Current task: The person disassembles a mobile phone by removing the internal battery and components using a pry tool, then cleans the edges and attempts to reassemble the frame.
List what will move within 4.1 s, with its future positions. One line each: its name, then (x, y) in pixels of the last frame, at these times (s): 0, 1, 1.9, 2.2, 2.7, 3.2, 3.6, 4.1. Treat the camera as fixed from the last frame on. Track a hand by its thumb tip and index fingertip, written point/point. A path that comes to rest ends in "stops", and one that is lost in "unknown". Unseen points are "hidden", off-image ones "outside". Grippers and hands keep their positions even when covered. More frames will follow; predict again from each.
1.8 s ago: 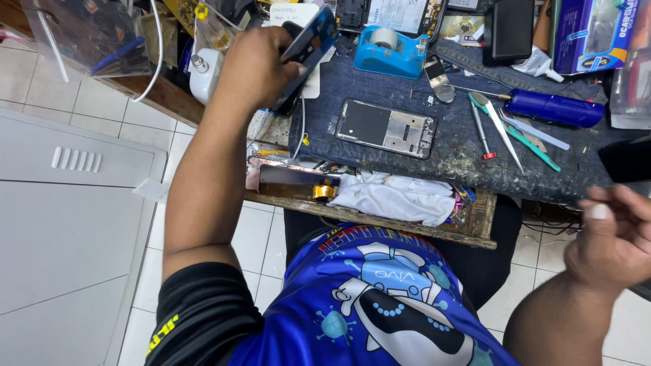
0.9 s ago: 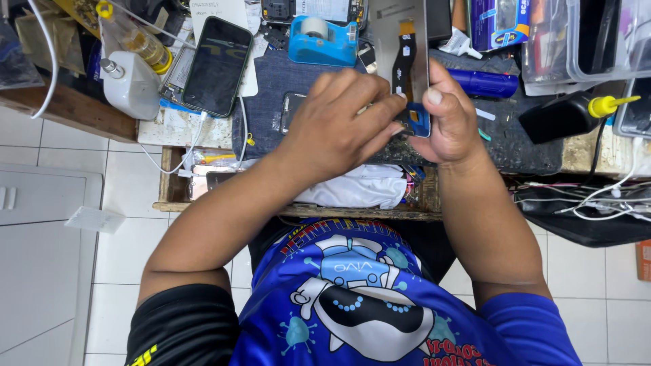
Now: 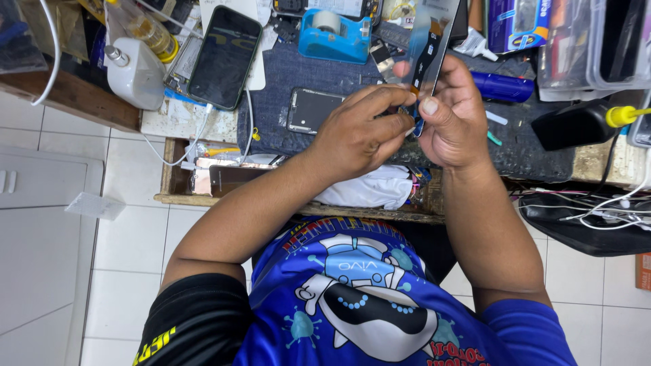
phone display panel with flex cable: (430, 56) (430, 54) (375, 66) (375, 66) (378, 62) (355, 87) (347, 85) (341, 85)
phone midframe with circuit boards: (330, 113) (331, 109) (345, 102) (345, 102) (343, 100) (347, 92) (336, 93) (332, 90)
left hand: (407, 136)/(409, 124) (304, 132)/(315, 54) (322, 125)/(321, 39) (323, 127)/(321, 42) (322, 125)/(324, 42) (328, 118)/(311, 17) (327, 116)/(314, 15) (317, 91)/(312, 10)
right hand: (427, 103)/(426, 62) (424, 123)/(444, 72) (386, 125)/(391, 72) (383, 124)/(390, 70) (382, 123)/(390, 67) (370, 139)/(367, 86) (364, 140)/(360, 88) (354, 147)/(349, 90)

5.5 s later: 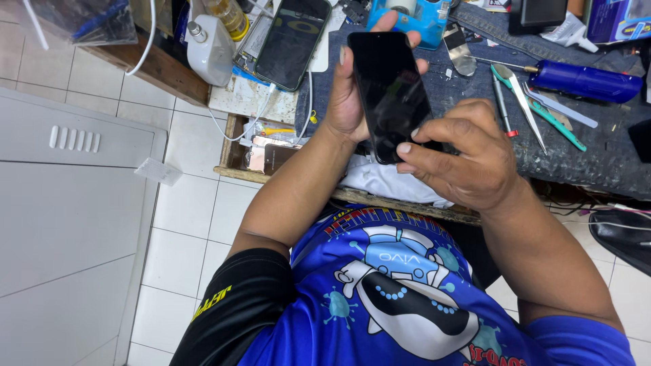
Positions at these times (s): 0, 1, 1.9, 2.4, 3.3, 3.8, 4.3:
phone display panel with flex cable: (393, 96) (414, 102) (418, 86) (409, 88) (411, 87) (415, 91) (418, 91)
left hand: (339, 51)/(392, 20) (395, 121)/(400, 87) (401, 130)/(409, 95) (394, 133)/(404, 98) (393, 155)/(404, 101) (396, 162)/(401, 89) (396, 168)/(395, 89)
right hand: (394, 172)/(400, 152) (405, 147)/(411, 139) (417, 137)/(411, 135) (417, 143)/(431, 131) (425, 157)/(440, 151) (433, 151)/(440, 154) (437, 151)/(442, 154)

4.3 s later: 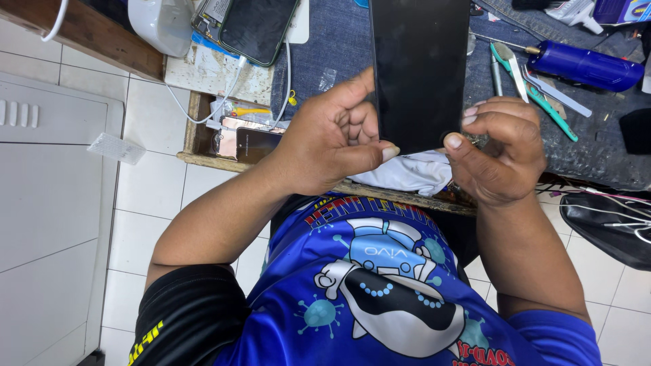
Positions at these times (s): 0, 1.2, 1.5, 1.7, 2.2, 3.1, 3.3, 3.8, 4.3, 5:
phone display panel with flex cable: (420, 65) (447, 46) hidden hidden hidden hidden hidden hidden (440, 132) (448, 130)
phone midframe with circuit boards: hidden (442, 51) (512, 21) (506, 54) (459, 102) (444, 123) (444, 130) (447, 131) (448, 131) (453, 131)
left hand: (390, 154)/(393, 60) (429, 119)/(438, 26) (471, 135)/(503, 56) (462, 151)/(480, 94) (428, 89)/(498, 34) (419, 134)/(451, 76) (416, 144)/(444, 82) (430, 153)/(460, 82) (444, 136)/(458, 83) (453, 153)/(466, 84)
right hand: (435, 136)/(443, 141) (439, 92)/(481, 18) (500, 102)/(490, 29) (536, 95)/(474, 41) (515, 124)/(434, 95) (456, 119)/(475, 108) (454, 119)/(474, 106) (454, 125)/(472, 107) (458, 128)/(477, 100) (464, 120)/(478, 104)

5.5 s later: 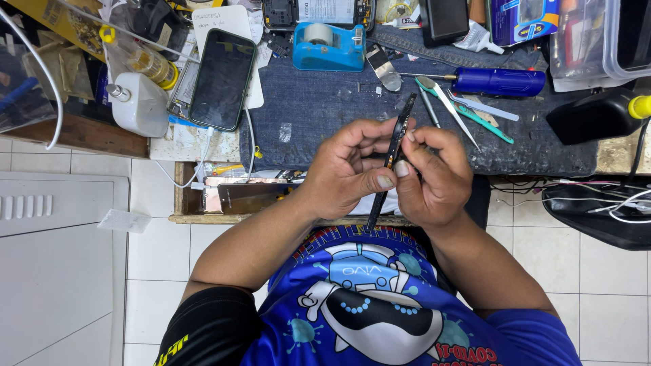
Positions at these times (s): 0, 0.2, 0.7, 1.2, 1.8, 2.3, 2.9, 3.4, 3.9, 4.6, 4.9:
phone midframe with circuit boards: (393, 161) (389, 162) (386, 161) (368, 107) (365, 112) (365, 117) (372, 105) (371, 102) (378, 94) stops
white iPhone in clear ring case: (222, 79) (222, 79) (222, 79) (222, 79) (222, 79) (222, 79) (222, 79) (222, 79) (220, 67) (200, 41) (182, 44)
left hand: (389, 179)/(397, 126) (384, 167)/(393, 131) (374, 181)/(386, 157) (366, 117)/(365, 98) (367, 123)/(364, 105) (370, 127)/(365, 110) (369, 118)/(363, 96) (383, 116)/(379, 91) (245, 104)/(207, 70) (196, 64)/(189, 50) (166, 55)/(159, 18)
right hand: (399, 159)/(403, 141) (396, 158)/(400, 141) (398, 169)/(426, 153) (380, 119)/(402, 88) (374, 119)/(395, 92) (373, 120)/(395, 96) (390, 119)/(406, 95) (392, 113)/(409, 78) (406, 101)/(430, 63) (412, 101)/(440, 64) (411, 100)/(439, 62)

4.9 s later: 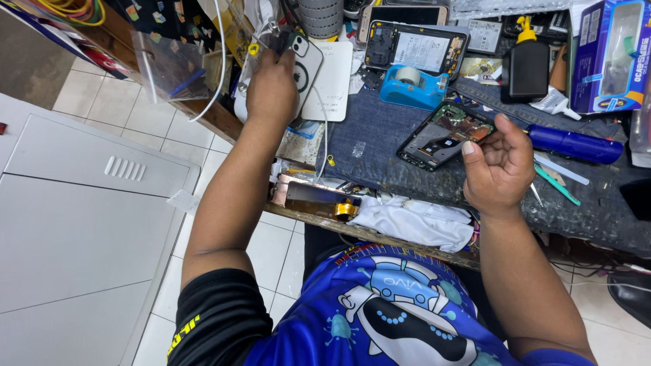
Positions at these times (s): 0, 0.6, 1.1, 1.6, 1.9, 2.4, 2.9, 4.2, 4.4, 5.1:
phone midframe with circuit boards: (446, 135) (447, 138) (448, 140) (446, 141) (448, 140) (454, 140) (453, 139) (426, 130) (428, 132) (434, 138)
white iPhone in clear ring case: (299, 73) (304, 77) (304, 86) stops
left hand: (283, 79)/(288, 54) (321, 96)/(310, 69) (453, 142)/(450, 112) (447, 150)/(444, 115) (444, 151)/(447, 119) (441, 149)/(450, 119) (442, 147)/(452, 120) (413, 124)/(436, 104) (414, 124)/(436, 106) (412, 112)/(451, 112)
right hand: (468, 146)/(498, 120) (466, 148)/(496, 119) (464, 151)/(489, 124) (463, 149)/(484, 124) (460, 150)/(484, 125) (462, 146)/(486, 123) (460, 142)/(485, 120) (426, 196)/(434, 163) (427, 196)/(436, 167) (436, 174)/(447, 172)

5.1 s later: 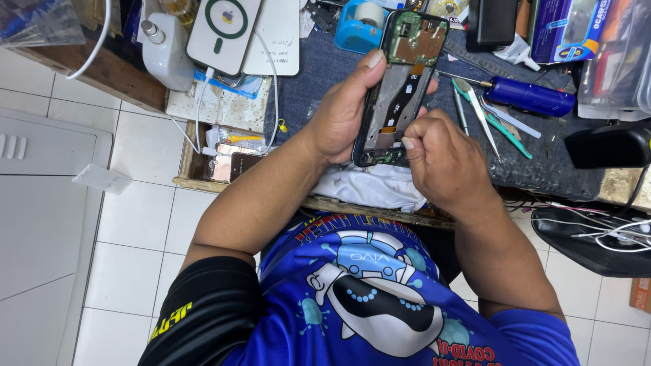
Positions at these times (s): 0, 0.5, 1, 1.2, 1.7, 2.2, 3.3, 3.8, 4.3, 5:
phone midframe with circuit boards: (400, 89) (388, 79) (380, 79) (378, 82) (380, 85) (386, 85) (374, 88) (354, 98) (406, 101) (414, 117)
left hand: (372, 57)/(418, 55) (347, 44)/(413, 52) (338, 50)/(402, 41) (334, 54)/(399, 47) (335, 62)/(398, 49) (347, 61)/(397, 51) (331, 71)/(383, 52) (330, 105)/(345, 56) (397, 134)/(393, 100) (417, 128)/(420, 104)
right hand: (402, 135)/(415, 132) (401, 154)/(409, 143) (397, 155)/(407, 144) (402, 153)/(407, 141) (403, 152)/(408, 139) (400, 150)/(407, 142) (399, 150)/(408, 141) (394, 147)/(386, 130) (443, 110)/(450, 95) (424, 128)/(437, 108)

